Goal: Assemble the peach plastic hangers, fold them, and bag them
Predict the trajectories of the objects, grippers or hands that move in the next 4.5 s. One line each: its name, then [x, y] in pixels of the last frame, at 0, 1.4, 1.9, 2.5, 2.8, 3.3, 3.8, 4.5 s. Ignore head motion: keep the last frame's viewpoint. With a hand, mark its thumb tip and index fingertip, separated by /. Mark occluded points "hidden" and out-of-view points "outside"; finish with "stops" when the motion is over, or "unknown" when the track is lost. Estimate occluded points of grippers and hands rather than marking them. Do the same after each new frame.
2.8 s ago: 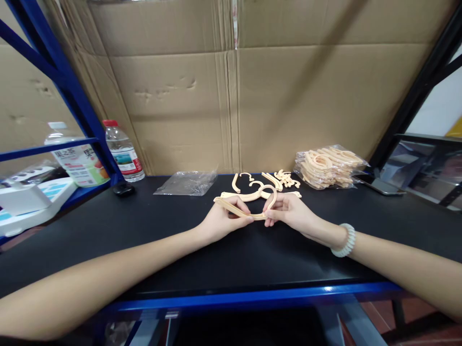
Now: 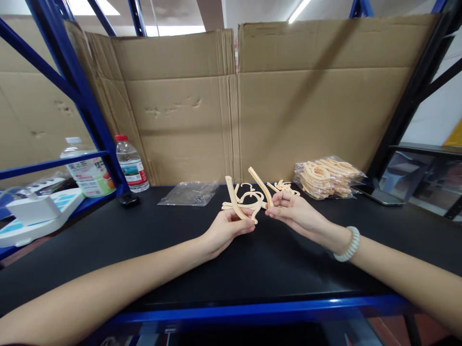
peach plastic hanger: [244, 214] [245, 219] [243, 220] [242, 208] [258, 213] [263, 211] stops
peach curved hanger arm: [262, 186] [267, 206] [267, 201] [265, 209] [277, 214] [281, 213] stops
left hand: [258, 224]/[254, 217] [258, 230]/[255, 226] [257, 224]/[251, 221] [240, 206]/[236, 203] [236, 210]/[234, 204] [234, 213]/[235, 213] stops
right hand: [270, 211]/[273, 202] [258, 228]/[258, 222] [254, 226]/[258, 222] [282, 206]/[283, 202] [294, 212]/[295, 209] [297, 213]/[298, 211] [300, 210]/[299, 209] [299, 204]/[298, 207]

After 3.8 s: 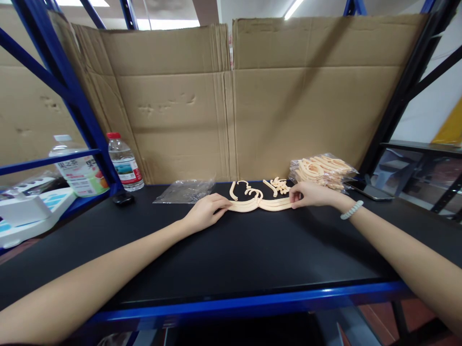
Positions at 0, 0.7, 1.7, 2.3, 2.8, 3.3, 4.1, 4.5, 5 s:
peach plastic hanger (arm and body): [232, 190] [232, 190] [233, 189] [232, 188] [235, 193] [237, 211] [234, 217] stops
peach hanger hook: [244, 182] [244, 182] [244, 182] [242, 181] [253, 171] [267, 190] [263, 202] [260, 199] [260, 198]
left hand: [227, 208]/[233, 207] [228, 209]/[233, 209] [233, 190]/[230, 187] [236, 187]/[231, 187] [237, 192]/[236, 195] [245, 212]/[238, 209] [247, 221]/[239, 220] [248, 223]/[238, 223] [247, 223]/[236, 223]
right hand: [294, 207]/[294, 206] [294, 201]/[293, 203] [258, 179]/[260, 181] [241, 184]/[247, 186] [256, 183]/[262, 187] [261, 206]/[264, 206] [259, 220]/[259, 220] [257, 217]/[260, 219] [255, 216]/[259, 219]

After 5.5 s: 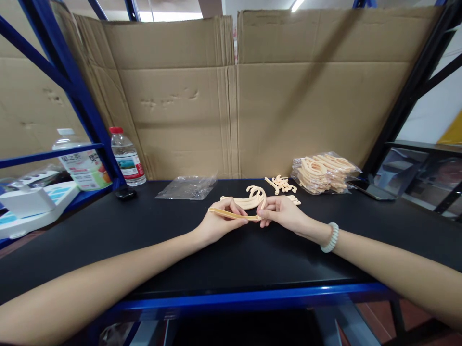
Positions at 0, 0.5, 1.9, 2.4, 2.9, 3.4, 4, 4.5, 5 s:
peach plastic hanger (arm and body): [235, 214] [234, 213] [231, 204] [231, 205] [230, 206] [232, 208] [233, 212] stops
peach hanger hook: [261, 193] [260, 193] [241, 189] [246, 185] [247, 188] [243, 192] hidden hidden hidden
peach curved hanger arm: [272, 184] [272, 184] [271, 182] [273, 177] [253, 186] [272, 192] [264, 198] stops
left hand: [249, 221]/[236, 219] [249, 220]/[235, 219] [251, 210]/[246, 210] [251, 211]/[247, 209] [252, 216]/[248, 210] [254, 221]/[250, 216] [254, 223]/[249, 217] [253, 225]/[251, 219] [254, 226]/[251, 220]
right hand: [254, 214]/[259, 215] [254, 213]/[259, 214] [277, 188]/[273, 189] [279, 175]/[275, 173] [263, 197]/[263, 194] [258, 214]/[255, 207] [255, 223]/[254, 218] [256, 217]/[255, 213] [255, 218]/[255, 215]

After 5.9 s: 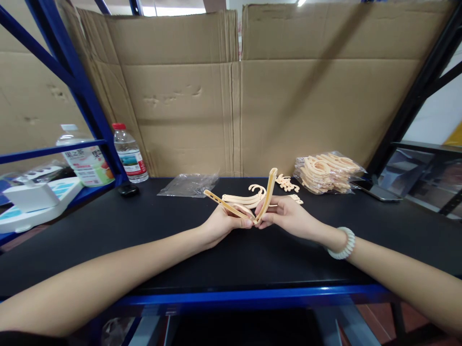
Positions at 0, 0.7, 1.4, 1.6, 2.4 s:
peach plastic hanger (arm and body): [237, 211] [236, 209] [255, 204] [258, 209] [258, 203]
peach hanger hook: hidden [244, 197] [264, 181] [266, 185] [261, 186]
peach curved hanger arm: [269, 196] [267, 197] [279, 206] [281, 209] [278, 204]
left hand: [255, 226]/[254, 220] [256, 217]/[250, 214] [237, 201]/[231, 198] [237, 208]/[233, 206] [230, 203]/[234, 204]
right hand: [257, 219]/[258, 214] [256, 218]/[254, 214] [292, 206]/[294, 205] [295, 206]/[295, 206] [289, 205]/[291, 205]

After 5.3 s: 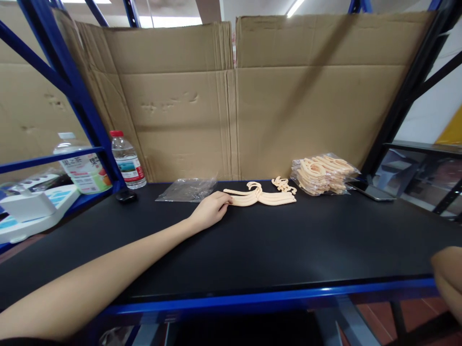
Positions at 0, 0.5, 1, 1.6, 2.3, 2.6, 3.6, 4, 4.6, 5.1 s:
peach plastic hanger (arm and body): [256, 202] [256, 202] [256, 202] [255, 204] [253, 199] [251, 196] [248, 198] [247, 196] stops
peach hanger hook: [256, 186] [256, 186] [256, 186] [255, 187] [253, 181] [253, 170] [243, 182] [244, 179] stops
small peach hanger clip: [293, 190] [293, 190] [293, 190] [294, 188] [297, 186] [297, 182] [294, 179] [299, 184] [296, 183] [293, 184]

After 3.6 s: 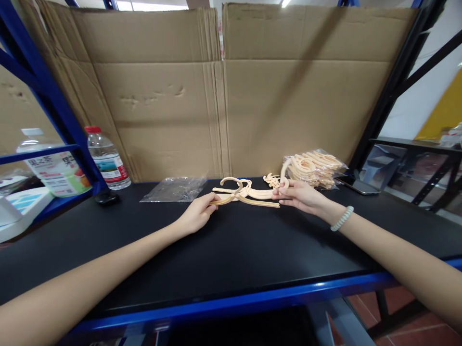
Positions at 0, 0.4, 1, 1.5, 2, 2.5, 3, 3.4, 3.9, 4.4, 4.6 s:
peach plastic hanger (arm and body): [238, 196] [237, 195] [236, 192] [236, 192] [236, 191] [233, 183] [244, 212] [241, 213] stops
peach hanger hook: [232, 180] [233, 176] [232, 173] [232, 174] [234, 172] [229, 164] [251, 199] [245, 202] stops
peach curved hanger arm: [261, 203] [261, 201] [259, 197] [259, 198] [259, 196] [258, 184] [268, 215] stops
small peach hanger clip: [284, 176] [288, 180] [286, 180] [282, 180] [282, 179] [288, 179] [298, 206] stops
left hand: [216, 207]/[219, 207] [217, 206]/[220, 207] [217, 206]/[219, 206] [217, 205]/[220, 206] [218, 205]/[221, 206] [217, 201]/[220, 198] [220, 214]/[217, 218] [218, 220]/[215, 223] [223, 214]/[227, 196] [219, 198]/[222, 191] [212, 198]/[217, 190]
right hand: [278, 191]/[280, 189] [276, 188]/[280, 191] [277, 190]/[277, 192] [275, 194]/[274, 195] [274, 192]/[279, 192] [284, 178]/[281, 179] [299, 203]/[297, 201] [298, 210]/[299, 208] [276, 208]/[265, 195] [272, 192]/[264, 184] [286, 181]/[278, 178]

